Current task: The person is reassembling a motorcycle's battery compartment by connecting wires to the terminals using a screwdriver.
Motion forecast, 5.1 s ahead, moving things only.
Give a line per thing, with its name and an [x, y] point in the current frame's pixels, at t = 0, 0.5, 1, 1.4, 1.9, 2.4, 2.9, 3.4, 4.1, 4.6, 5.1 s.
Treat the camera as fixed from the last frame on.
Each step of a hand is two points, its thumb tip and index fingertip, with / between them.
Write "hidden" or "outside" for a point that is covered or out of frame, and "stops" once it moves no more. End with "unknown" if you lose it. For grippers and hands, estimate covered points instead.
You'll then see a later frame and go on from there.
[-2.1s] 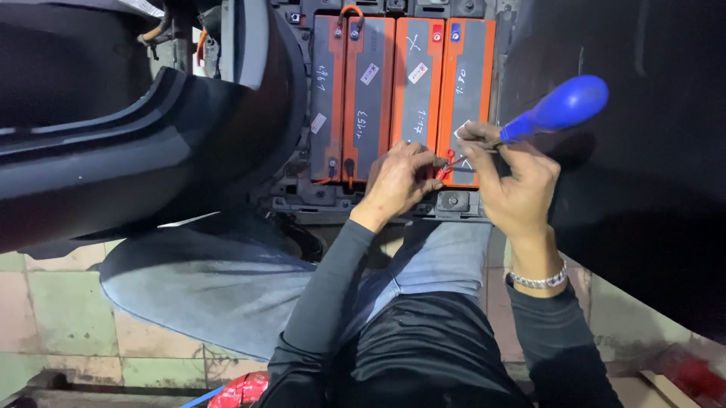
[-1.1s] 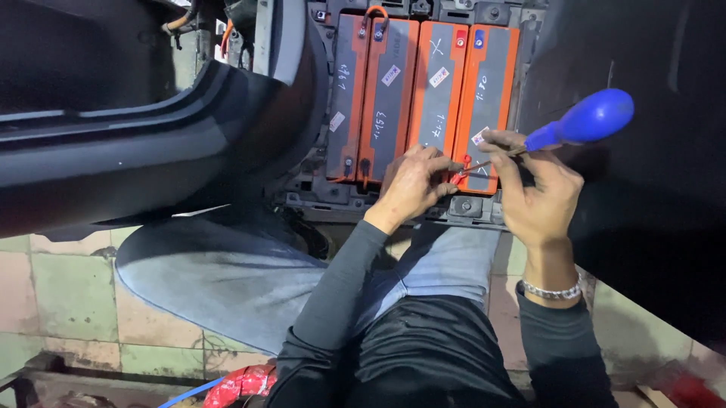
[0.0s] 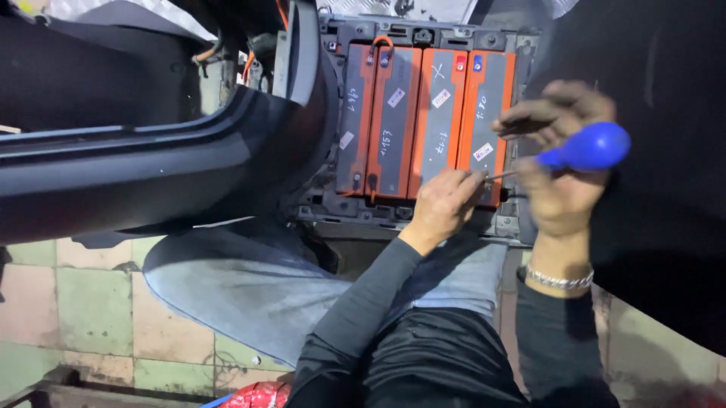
blue-handled screwdriver: [556, 160] [540, 138] [569, 110] [572, 108] [508, 211] [502, 226] [495, 233] [491, 209] outside hidden hidden
left hand: [478, 186]/[484, 170] [470, 184]/[479, 169] [464, 193]/[476, 174] [465, 196]/[477, 164] [471, 190]/[470, 188] [466, 184]/[466, 175] [465, 180]/[464, 170] [435, 199]/[437, 186] outside unknown
right hand: [520, 155]/[549, 102] [531, 118]/[516, 134] [530, 77]/[536, 132] [548, 72]/[546, 129] [478, 198]/[486, 186] [480, 198]/[481, 193] [474, 195]/[478, 186] [465, 188]/[476, 186] outside/[8, 286] unknown

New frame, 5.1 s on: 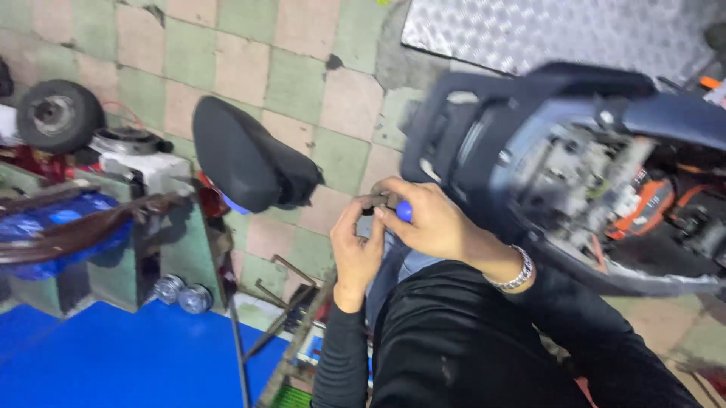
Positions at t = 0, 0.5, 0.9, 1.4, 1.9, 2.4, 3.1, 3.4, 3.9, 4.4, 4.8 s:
blue-handled screwdriver: [404, 212] [352, 8] outside outside outside outside [673, 128] [651, 133] [648, 135] outside outside
left hand: [379, 204]/[381, 204] outside outside outside outside [719, 102]/[710, 101] outside outside outside outside outside
right hand: [378, 211]/[374, 190] outside outside outside outside outside [698, 112]/[698, 115] [680, 109]/[678, 112] [675, 109]/[671, 112] outside outside

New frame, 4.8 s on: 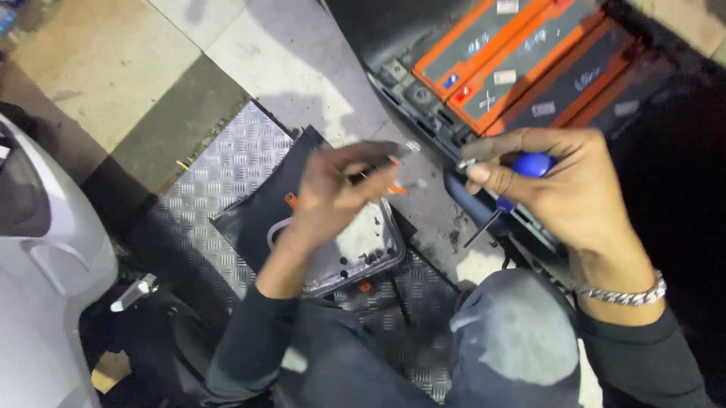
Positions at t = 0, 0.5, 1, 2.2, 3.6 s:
blue-handled screwdriver: [513, 193] [480, 180] [472, 184] [521, 165] outside
short orange jumper cable: [394, 187] [414, 206] [406, 207] [418, 169] [461, 98]
small silver terminal screw: [465, 165] [425, 168] [423, 168] [436, 135] [490, 34]
left hand: [394, 169]/[398, 150] [417, 181]/[417, 167] [409, 184]/[410, 168] [431, 146]/[428, 138] [461, 79]/[455, 76]
right hand: [464, 172]/[465, 151] [430, 174]/[437, 172] [428, 174]/[435, 174] [494, 116]/[496, 121] outside

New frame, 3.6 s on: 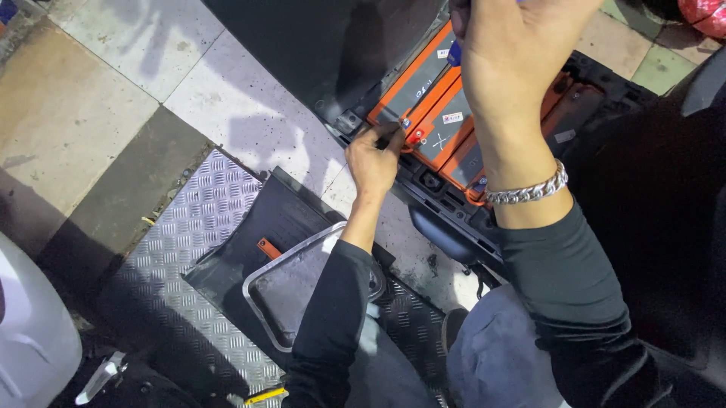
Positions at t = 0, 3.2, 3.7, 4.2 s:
blue-handled screwdriver: [455, 54] hidden hidden [413, 28]

